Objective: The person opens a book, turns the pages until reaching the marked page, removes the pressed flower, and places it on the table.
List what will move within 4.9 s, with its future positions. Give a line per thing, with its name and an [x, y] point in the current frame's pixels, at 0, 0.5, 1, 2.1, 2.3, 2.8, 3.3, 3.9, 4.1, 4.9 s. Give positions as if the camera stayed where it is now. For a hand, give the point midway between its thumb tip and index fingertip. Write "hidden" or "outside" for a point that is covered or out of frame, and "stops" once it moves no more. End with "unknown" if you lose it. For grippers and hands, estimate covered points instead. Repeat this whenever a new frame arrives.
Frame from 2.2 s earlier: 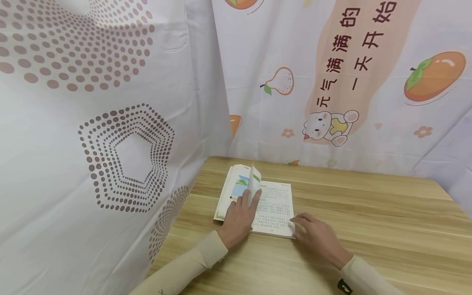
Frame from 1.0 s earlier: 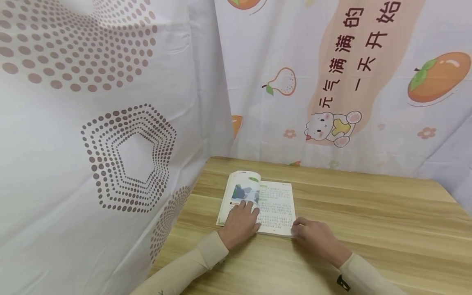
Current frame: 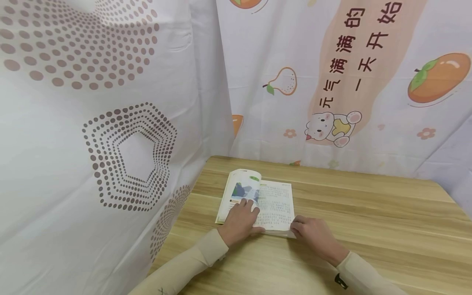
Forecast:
left hand: [258, 225] [257, 224] [254, 203] [253, 211] [253, 214] [261, 225] [257, 220] [253, 208] [251, 213] [256, 221]
right hand: [292, 233] [291, 227] [291, 225] [291, 232] [291, 232] [291, 232] [292, 218] [290, 234] stops

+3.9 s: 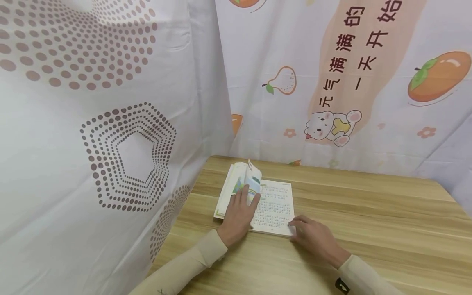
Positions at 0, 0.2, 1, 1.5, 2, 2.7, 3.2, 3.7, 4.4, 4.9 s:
left hand: [253, 208] [251, 212] [256, 221] [262, 227] [257, 216] [248, 208] [251, 210] stops
right hand: [290, 234] [292, 235] [293, 232] [292, 231] [291, 219] [290, 221] [282, 216] [277, 213] stops

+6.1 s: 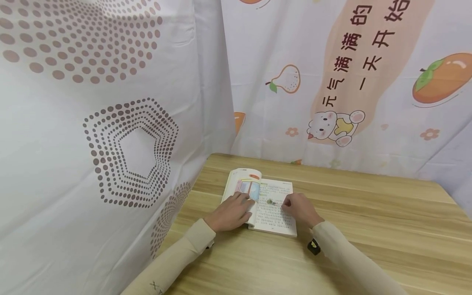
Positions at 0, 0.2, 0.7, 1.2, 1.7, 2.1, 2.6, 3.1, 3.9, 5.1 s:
pressed flower with thin stem: [274, 202] [274, 201] [277, 199] [281, 197] [287, 196] [295, 195] [306, 195] [314, 196] [318, 206] [322, 215]
right hand: [283, 210] [284, 209] [287, 208] [291, 207] [299, 206] [306, 207] [314, 206] [322, 207] [329, 217] [332, 220]

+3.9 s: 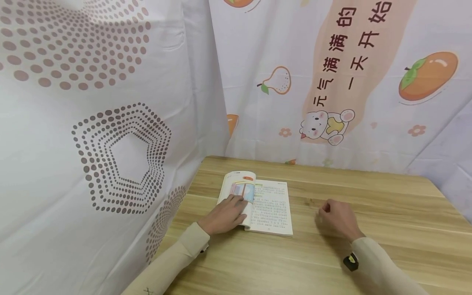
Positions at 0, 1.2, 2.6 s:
pressed flower with thin stem: [312, 205] [317, 213] [317, 213]
left hand: [245, 211] [247, 217] [229, 204]
right hand: [324, 215] [326, 218] [294, 241]

